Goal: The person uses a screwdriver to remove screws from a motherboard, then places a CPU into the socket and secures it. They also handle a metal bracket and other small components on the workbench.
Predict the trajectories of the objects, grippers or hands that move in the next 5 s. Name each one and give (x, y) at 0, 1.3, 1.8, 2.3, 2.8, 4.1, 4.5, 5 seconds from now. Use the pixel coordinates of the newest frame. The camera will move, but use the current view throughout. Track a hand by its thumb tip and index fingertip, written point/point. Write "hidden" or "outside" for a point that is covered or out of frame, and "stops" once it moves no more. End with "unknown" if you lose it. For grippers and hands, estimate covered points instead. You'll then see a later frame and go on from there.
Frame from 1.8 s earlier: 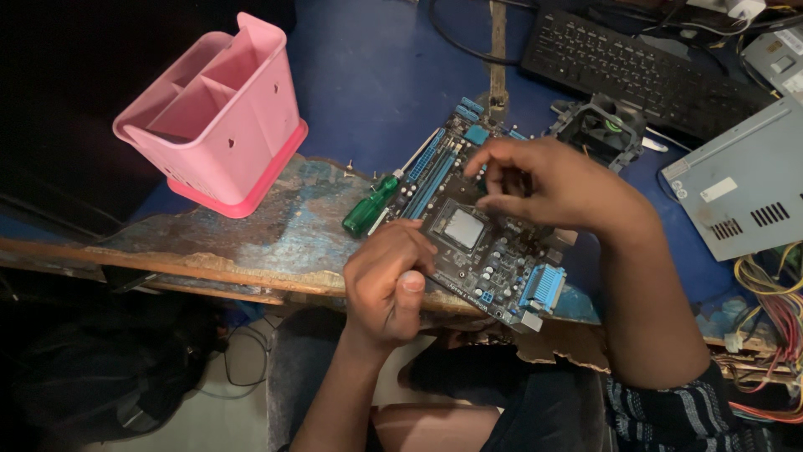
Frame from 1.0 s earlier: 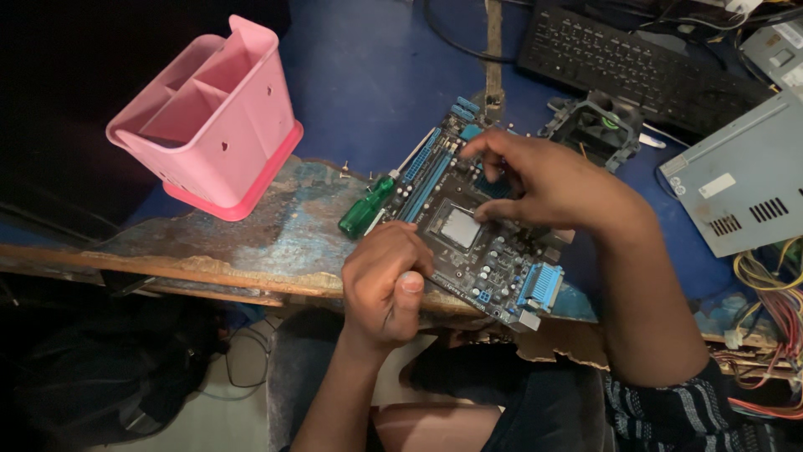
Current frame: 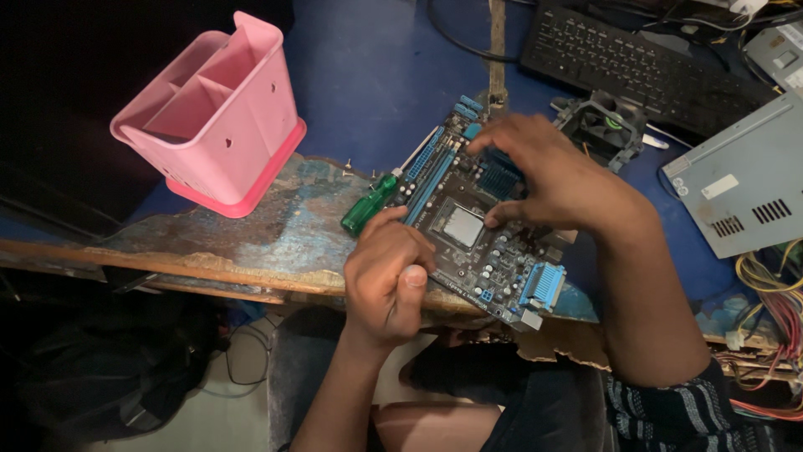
left hand: (417, 259)/(425, 273) (533, 361)/(525, 312) unknown
right hand: (491, 224)/(473, 149) (460, 167)/(489, 104) (461, 136)/(491, 87) (471, 123)/(498, 70) (475, 132)/(506, 85) outside outside outside

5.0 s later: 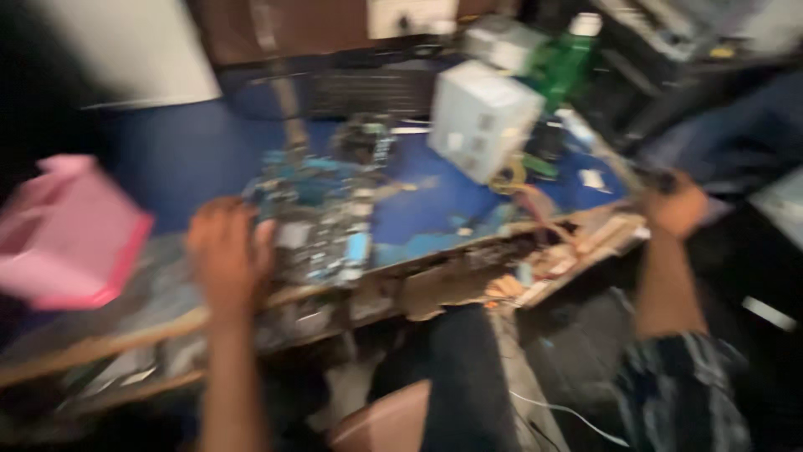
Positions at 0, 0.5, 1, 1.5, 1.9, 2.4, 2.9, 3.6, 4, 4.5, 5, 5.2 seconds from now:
gray plastic cooler mounting frame: (365, 141) (365, 141) (365, 141) (365, 141) (365, 141) (365, 141) (364, 153) (312, 129) (301, 157) (365, 119) (402, 116) (399, 118)
left hand: (270, 223)/(250, 209) (218, 215)/(233, 211) (162, 229)/(192, 224) (166, 241)/(198, 235) (169, 221)/(175, 229) (175, 195)/(171, 201) (184, 195)/(180, 201) (173, 196)/(174, 212) (191, 197)/(186, 218) (217, 218)/(212, 227) (225, 234)/(218, 221) (237, 256)/(237, 228)
right hand: (649, 164)/(666, 151) (644, 157)/(649, 153) (356, 128)/(344, 119) (274, 152)/(270, 145) (257, 158)/(290, 157) (346, 87)/(366, 90) (364, 142)/(366, 127) (327, 104)/(321, 96) (294, 151)/(286, 144) (388, 101)/(371, 89) (405, 97)/(403, 85) (357, 99)/(358, 95)

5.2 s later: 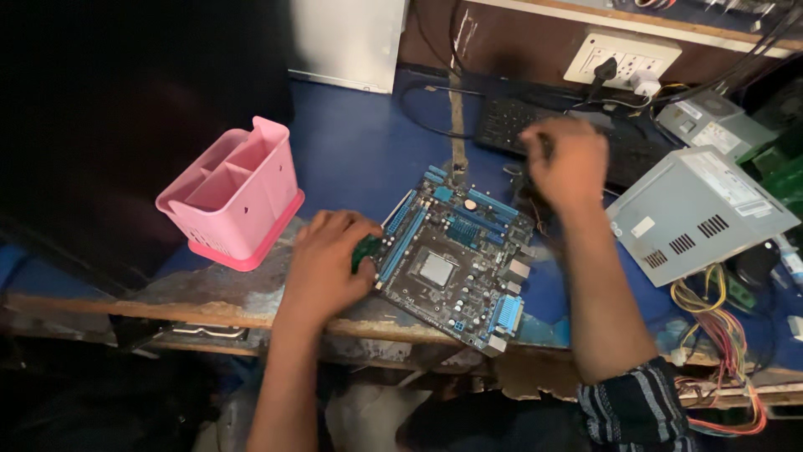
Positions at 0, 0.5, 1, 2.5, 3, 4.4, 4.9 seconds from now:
green-handled screwdriver: (374, 240) (359, 224) (370, 219) stops
left hand: (362, 263)/(374, 235) (350, 249)/(354, 222) (367, 277)/(393, 227) (373, 283)/(382, 222) (390, 281)/(387, 232) (394, 287)/(389, 238) (394, 287)/(389, 237)
right hand: (528, 139)/(530, 135) (436, 212)/(421, 195) (436, 220)/(420, 200) (437, 217)/(424, 195) (424, 219)/(415, 213) (588, 155)/(592, 147) (605, 142)/(615, 140)

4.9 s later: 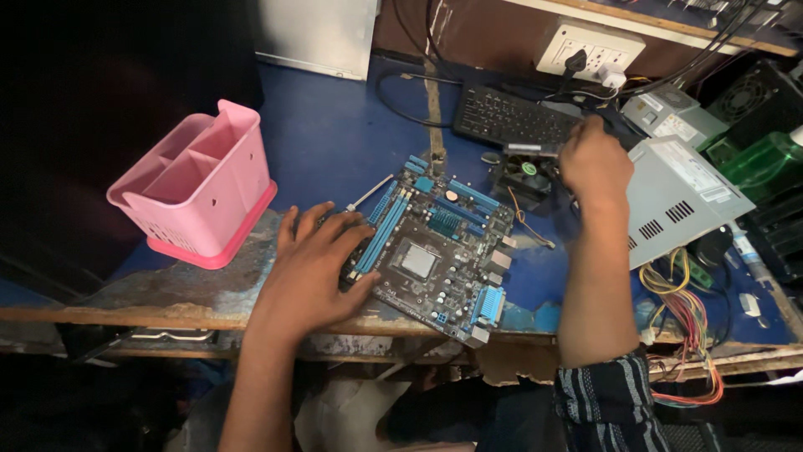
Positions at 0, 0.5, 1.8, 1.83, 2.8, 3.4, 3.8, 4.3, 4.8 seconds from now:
motherboard with blue slots: (434, 252) (434, 254) (434, 253) (433, 253) (432, 251) (432, 252) (430, 252) (425, 245) (410, 264)
RAM stick with white label: (534, 151) (502, 179) (500, 151) (503, 155) (512, 157) (528, 159) (541, 161) stops
left hand: (374, 280)/(367, 229) (374, 282)/(367, 231) (375, 282)/(366, 232) (374, 282)/(367, 233) (366, 283)/(364, 237) (371, 282)/(370, 236) (369, 285)/(371, 248) (368, 259)/(345, 203) (362, 252)/(330, 205)
right hand: (575, 132)/(584, 131) (529, 152)/(528, 144) (542, 130)/(539, 123) (543, 133)/(539, 125) (506, 146)/(508, 139) (454, 191)/(455, 164) (456, 192)/(459, 181) (443, 173)/(442, 164) (419, 191)/(421, 186)

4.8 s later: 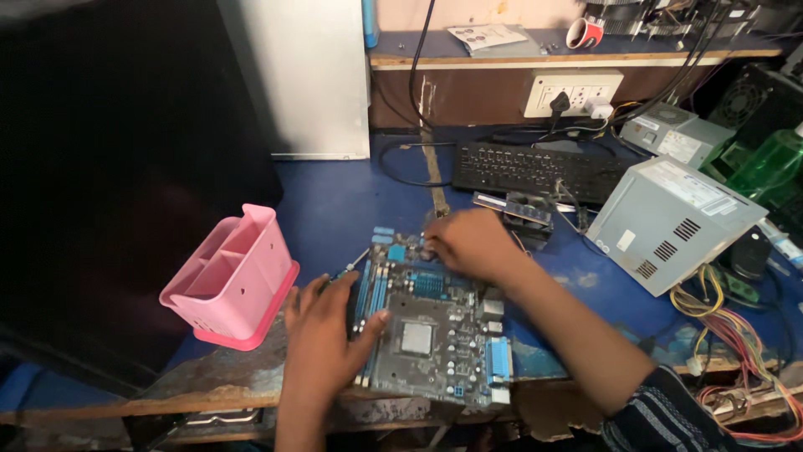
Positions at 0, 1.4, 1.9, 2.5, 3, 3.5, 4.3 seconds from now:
motherboard with blue slots: (434, 319) (425, 308) (422, 306) (420, 302) (427, 256) (433, 248) (452, 221)
left hand: (384, 314)/(350, 274) (363, 305)/(342, 272) (353, 307)/(343, 279) (347, 302)/(338, 276) (359, 287)/(340, 261) (372, 276)/(359, 254) (341, 275)/(334, 244)
right hand: (433, 247)/(434, 241) (430, 234)/(432, 218) (441, 220)/(440, 199) (482, 207)/(474, 210) (501, 192)/(485, 182) (502, 171)/(493, 178) (537, 142)/(521, 164)

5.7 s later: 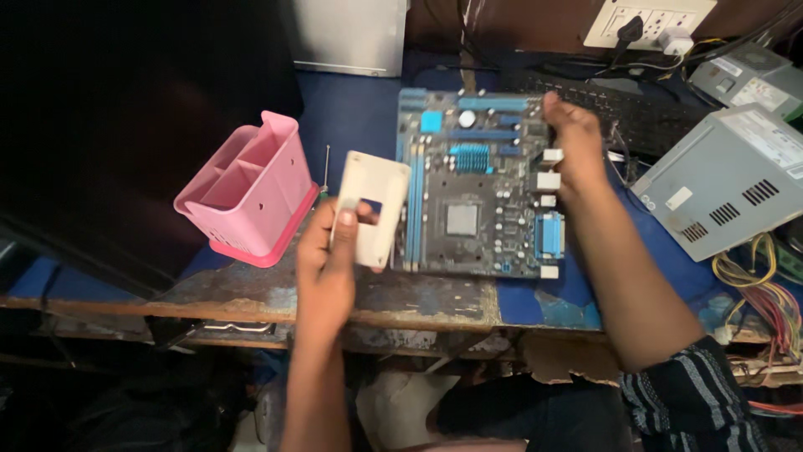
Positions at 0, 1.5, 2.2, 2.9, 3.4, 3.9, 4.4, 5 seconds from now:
motherboard with blue slots: (477, 183) (444, 215) (446, 224) stops
metal socket backplate: (370, 210) (446, 245) (430, 223) (437, 194) (445, 196) (429, 206) (427, 210) (434, 209)
left hand: (347, 213)/(367, 212) (420, 238)/(417, 233) (407, 231)/(396, 194) (408, 218)/(332, 162) (432, 198)/(401, 164) (422, 208)/(391, 192) (418, 208)/(393, 214) (413, 208)/(396, 226)
right hand: (551, 93)/(538, 114) (474, 153)/(485, 161) (445, 254)/(424, 154) (455, 187)/(419, 192) (470, 171)/(427, 195) (452, 218)/(407, 195) (451, 222)/(406, 197) (456, 195)/(424, 205)

